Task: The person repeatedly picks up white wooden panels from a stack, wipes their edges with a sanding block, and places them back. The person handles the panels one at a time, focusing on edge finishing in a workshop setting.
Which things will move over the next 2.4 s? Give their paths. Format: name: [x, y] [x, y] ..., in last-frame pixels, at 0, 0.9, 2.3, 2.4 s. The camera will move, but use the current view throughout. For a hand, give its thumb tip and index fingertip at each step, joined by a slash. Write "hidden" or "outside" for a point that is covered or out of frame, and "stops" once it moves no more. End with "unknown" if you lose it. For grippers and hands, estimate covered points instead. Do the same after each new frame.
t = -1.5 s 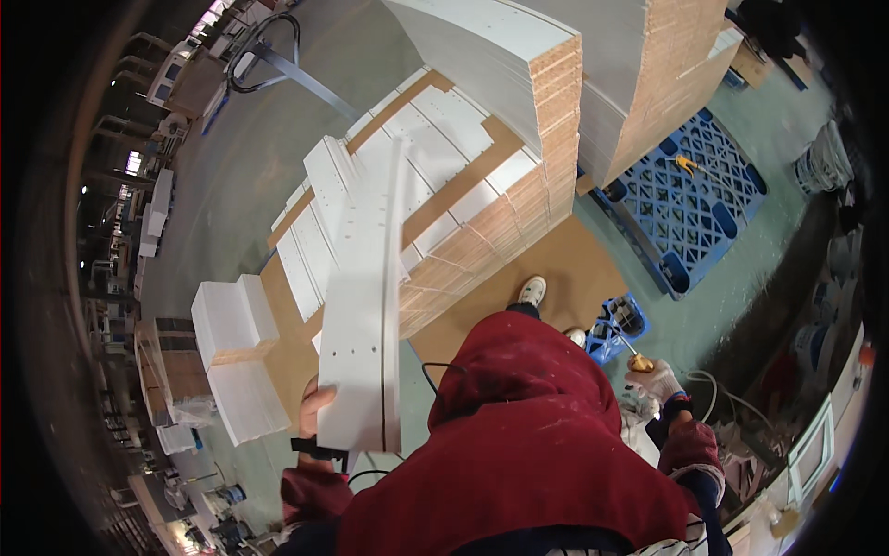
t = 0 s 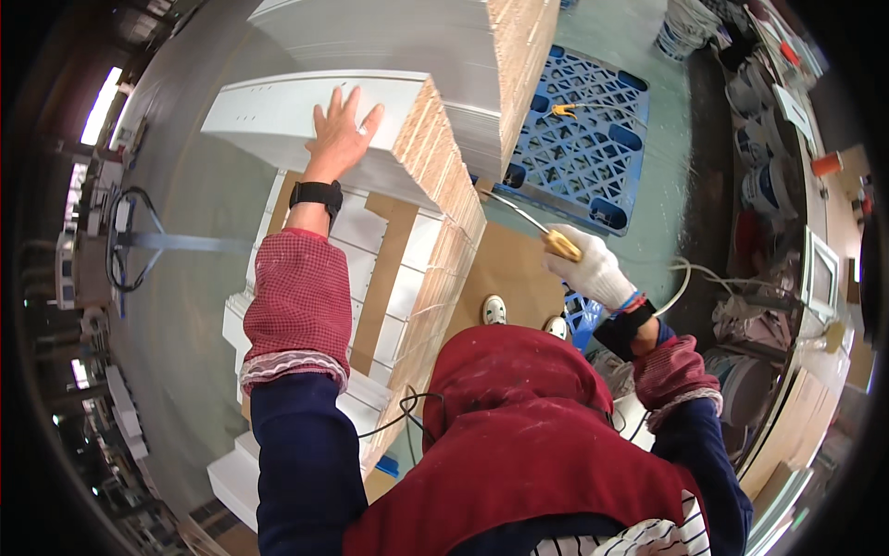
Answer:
yellow-handled metal tool: [539, 227] [529, 217] [616, 338] [617, 339]
right hand: [552, 264]/[554, 238] [543, 243]/[542, 221] [619, 360]/[620, 346] [619, 360]/[620, 346]

